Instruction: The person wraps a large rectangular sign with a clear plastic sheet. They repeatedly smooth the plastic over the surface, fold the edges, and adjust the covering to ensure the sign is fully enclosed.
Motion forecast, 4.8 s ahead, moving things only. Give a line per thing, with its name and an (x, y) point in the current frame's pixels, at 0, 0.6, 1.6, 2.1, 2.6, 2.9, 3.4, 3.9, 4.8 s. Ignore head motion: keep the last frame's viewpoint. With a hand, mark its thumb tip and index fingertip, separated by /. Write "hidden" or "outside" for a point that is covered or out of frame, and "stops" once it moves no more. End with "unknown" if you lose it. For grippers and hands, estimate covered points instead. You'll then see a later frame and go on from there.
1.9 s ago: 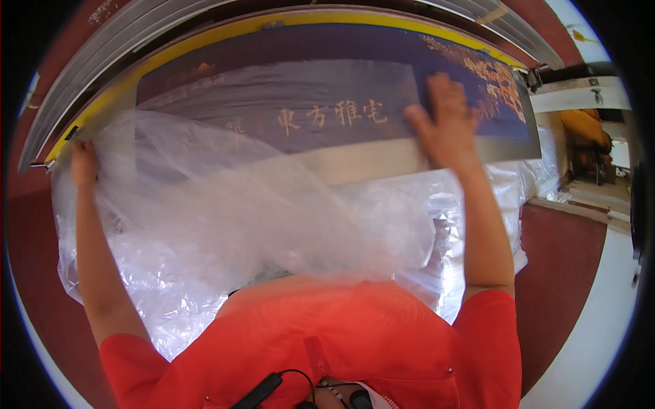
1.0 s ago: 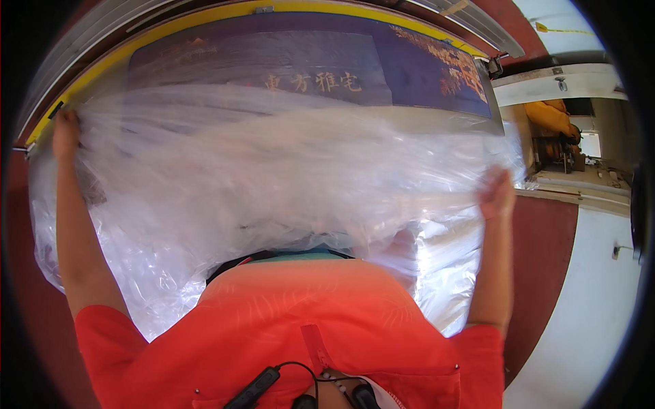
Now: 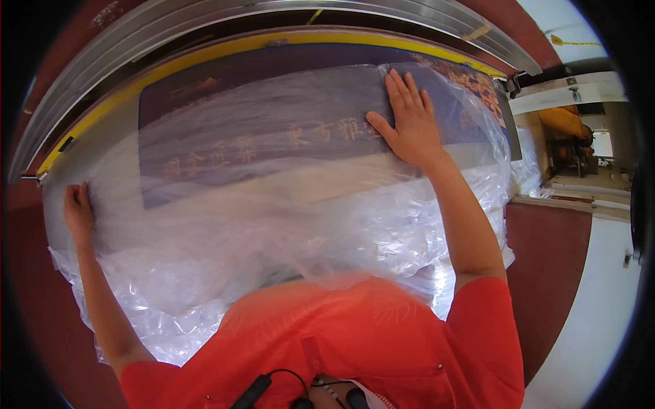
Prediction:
clear plastic sheet: (287, 184) (264, 201) (257, 159) (246, 161) (277, 263) (319, 272) (206, 276) (367, 214) (247, 194)
left hand: (81, 187)/(80, 192) (59, 257)/(62, 251) (75, 126)/(87, 124) (60, 148)/(66, 144) (178, 218)/(167, 203) (302, 193)/(299, 190) unknown
right hand: (380, 116)/(396, 81) (384, 67)/(391, 67) (428, 43)/(423, 48) (391, 38)/(398, 47) (269, 173)/(289, 165) (341, 211)/(341, 189) (330, 247)/(341, 244) unknown

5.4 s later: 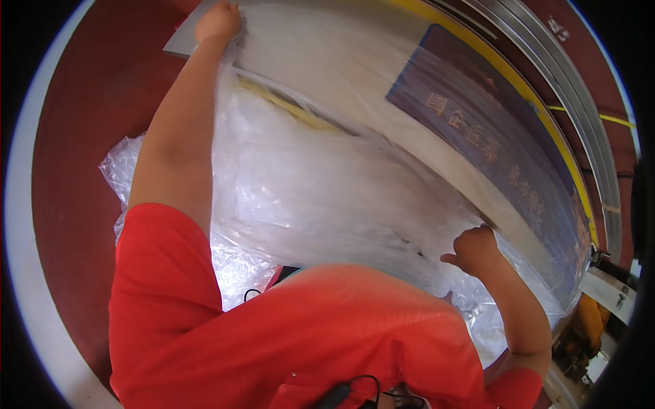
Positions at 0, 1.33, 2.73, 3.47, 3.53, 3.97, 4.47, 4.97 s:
clear plastic sheet: (348, 174) (519, 239) (459, 182) (459, 155) (459, 155) (462, 159) (470, 174) (491, 188)
left hand: (236, 5)/(227, 11) (212, 10)/(203, 15) (157, 13)/(159, 11) outside outside outside outside (364, 38)/(353, 38)

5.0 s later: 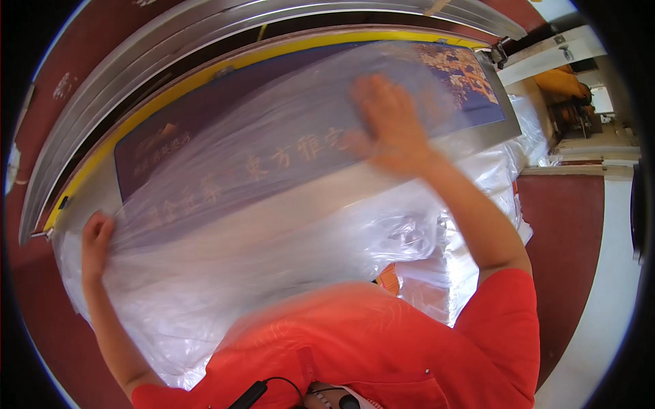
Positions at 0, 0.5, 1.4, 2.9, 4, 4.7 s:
clear plastic sheet: (271, 194) (228, 240) (232, 182) (243, 186) hidden hidden
clear plastic sheet: hidden hidden hidden hidden (448, 223) (426, 247)
left hand: (110, 222)/(107, 232) (86, 296)/(87, 297) (70, 176)/(71, 187) (186, 354)/(189, 356) (215, 327)/(212, 309) (376, 301)/(375, 288)
right hand: (351, 141)/(361, 97) (332, 86)/(349, 66) (368, 27)/(373, 38) (456, 192)/(451, 193) (442, 217)/(447, 214) (456, 230)/(457, 210)

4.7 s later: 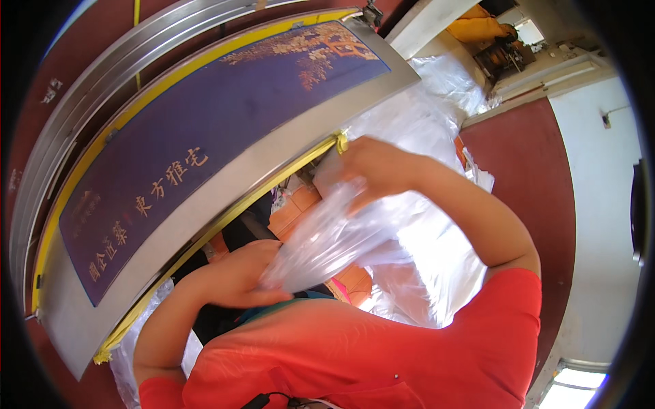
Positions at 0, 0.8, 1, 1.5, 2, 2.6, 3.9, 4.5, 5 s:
clear plastic sheet: (327, 230) (240, 220) (237, 212) (223, 229) (203, 231) (162, 271) (214, 197) (225, 210) (120, 278)
clear plastic sheet: hidden hidden hidden hidden hidden hidden (416, 250) (419, 264) (354, 266)
left hand: (282, 299)/(280, 286) (71, 319)/(65, 311) (93, 326)/(86, 315) (62, 350)/(61, 334) unknown
right hand: (366, 203)/(362, 181) (402, 86)/(402, 82) (444, 30)/(447, 34) (329, 63)/(345, 47) (240, 50)/(258, 37) (369, 50)/(366, 34) (416, 272)/(423, 259) (416, 233)/(420, 234) (472, 64)/(466, 59)

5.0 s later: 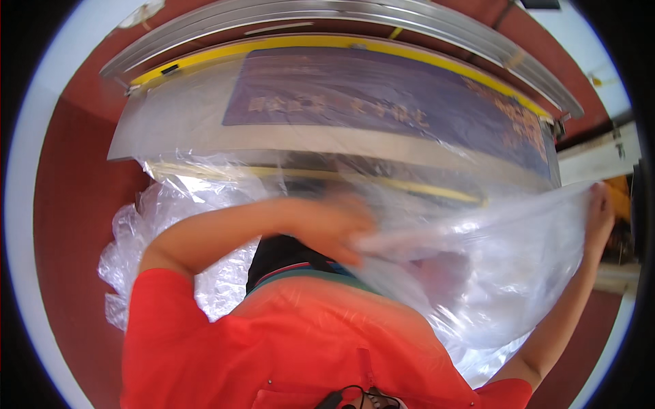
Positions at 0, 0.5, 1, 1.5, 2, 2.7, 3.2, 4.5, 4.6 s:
clear plastic sheet: (343, 133) (343, 133) (343, 133) (229, 132) (327, 145) (365, 149) (371, 147) (348, 106) (346, 102)
clear plastic sheet: (471, 261) (219, 162) (243, 149) (237, 138) (331, 148) (363, 186) (363, 187) (343, 133) (341, 131)
left hand: (350, 267)/(359, 247) (100, 157)/(102, 156) (154, 109)/(148, 106) (147, 98)/(147, 105) (125, 136)/(121, 136) (114, 140)/(110, 140) (87, 157)/(91, 154) (140, 89)/(144, 90) (136, 86)/(140, 87)
right hand: (593, 185)/(591, 181) (362, 72)/(375, 79) (365, 81)/(378, 86) (363, 84)/(374, 87) (555, 223)/(554, 219) (464, 136)/(473, 116) (479, 109)/(482, 111) (500, 84)/(498, 94) (490, 79)/(493, 89)

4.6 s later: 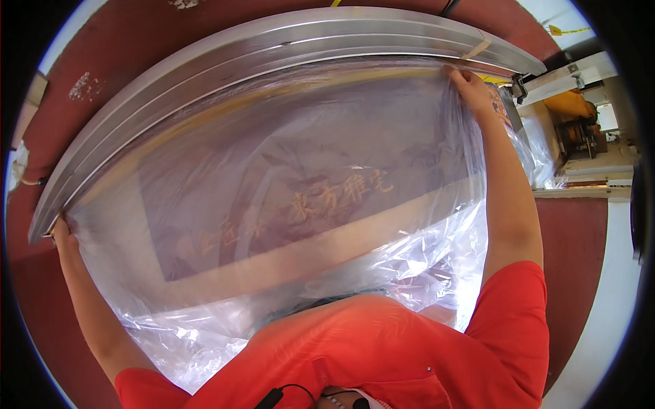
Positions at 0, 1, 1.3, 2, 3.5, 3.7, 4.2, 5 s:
clear plastic sheet: (287, 194) (340, 228) (333, 256) (310, 247) (253, 278) (276, 268) (336, 225) (327, 236)
clear plastic sheet: (287, 194) (354, 231) (337, 258) (312, 250) (249, 298) (272, 290) (344, 230) (328, 239)
left hand: (57, 212)/(61, 209) (243, 159)/(235, 167) (72, 327)/(74, 323) (73, 274)/(71, 273) (75, 254)/(74, 256) (73, 252)/(72, 254) (72, 261)/(72, 263) (72, 285)/(71, 280)
right hand: (451, 67)/(451, 74) (382, 139)/(391, 133) (380, 192)/(389, 179) (498, 141)/(508, 127) (407, 283)/(381, 265) (426, 322)/(412, 306) (575, 197)/(606, 165) (449, 138)/(453, 121)

